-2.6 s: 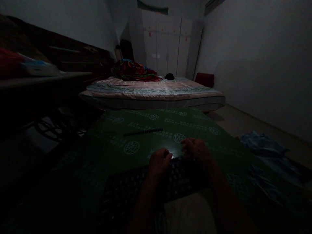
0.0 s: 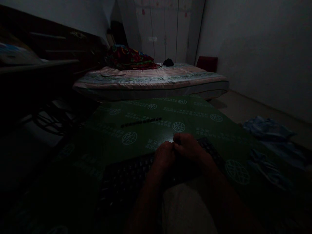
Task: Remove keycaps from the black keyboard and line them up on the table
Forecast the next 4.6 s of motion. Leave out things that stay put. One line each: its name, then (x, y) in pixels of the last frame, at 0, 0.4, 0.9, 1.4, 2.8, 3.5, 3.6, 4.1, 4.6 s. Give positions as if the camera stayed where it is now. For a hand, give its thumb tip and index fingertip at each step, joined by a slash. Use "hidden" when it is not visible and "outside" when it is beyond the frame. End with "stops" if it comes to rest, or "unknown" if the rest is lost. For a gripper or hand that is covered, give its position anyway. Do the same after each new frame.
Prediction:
black keycap: hidden hidden hidden hidden hidden (166, 138) (167, 131) (164, 121) (161, 120)
small metal prying tool: hidden hidden (174, 136) (174, 136) (182, 132) hidden hidden hidden hidden
left hand: (172, 150)/(174, 152) (174, 149)/(176, 151) (174, 150)/(177, 153) (176, 148)/(179, 151) (174, 139)/(174, 139) (165, 137)/(165, 139) (163, 136)/(163, 138) (154, 135)/(156, 138) (155, 135)/(156, 137)
right hand: (176, 144)/(174, 145) (176, 143)/(175, 144) (175, 143)/(176, 142) (173, 142)/(175, 143) (184, 133)/(179, 130) (169, 140)/(168, 138) (168, 133)/(169, 131) (166, 122)/(165, 122) (164, 120)/(162, 120)

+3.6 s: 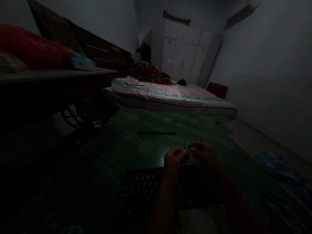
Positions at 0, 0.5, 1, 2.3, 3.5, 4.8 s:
black keycap: (190, 147) (181, 136) (176, 134) (176, 134) (180, 132) (180, 132)
left hand: (187, 151)/(185, 153) (178, 148)/(178, 151) (178, 148)/(178, 151) (177, 148)/(178, 152) (237, 220)/(240, 226) (195, 160)/(196, 162)
right hand: (191, 149)/(189, 147) (182, 137)/(180, 136) (178, 135)/(176, 134) (178, 135)/(176, 133) (237, 122)/(223, 127) (204, 155)/(203, 157)

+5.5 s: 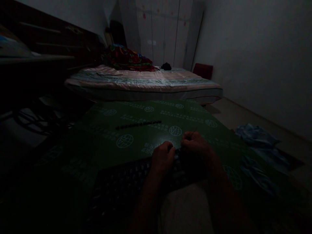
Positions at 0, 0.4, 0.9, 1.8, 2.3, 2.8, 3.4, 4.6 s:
left hand: (173, 149)/(175, 151) (174, 149)/(176, 150) (175, 151)/(177, 150) (177, 150)/(181, 148) (178, 151)/(180, 151) unknown

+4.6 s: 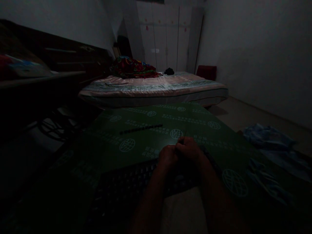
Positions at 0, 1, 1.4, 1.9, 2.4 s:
black keycap: hidden hidden (176, 148) (163, 143) (158, 155)
small metal prying tool: hidden (176, 151) (180, 140) (172, 134) hidden
right hand: (179, 146)/(178, 149) (179, 143)/(179, 146) (185, 133)/(186, 140) (174, 138)/(171, 139) (158, 161)/(152, 159)

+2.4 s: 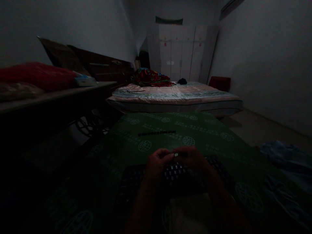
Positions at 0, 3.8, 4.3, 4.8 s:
black keycap: (175, 155) (176, 132) stops
right hand: (176, 159)/(171, 158) (178, 133)/(176, 131) (181, 125)/(182, 128) (206, 132)/(203, 142)

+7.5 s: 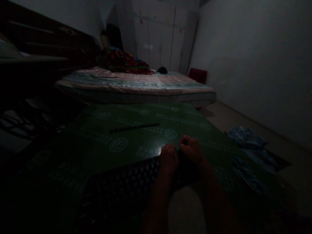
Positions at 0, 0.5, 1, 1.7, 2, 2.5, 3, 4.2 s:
left hand: (174, 154)/(178, 151) (174, 154)/(177, 155) (176, 153)/(177, 155) (175, 151)/(177, 154) (176, 151)/(177, 154) (177, 152)/(178, 155) (176, 151)/(178, 152) (174, 143)/(172, 143)

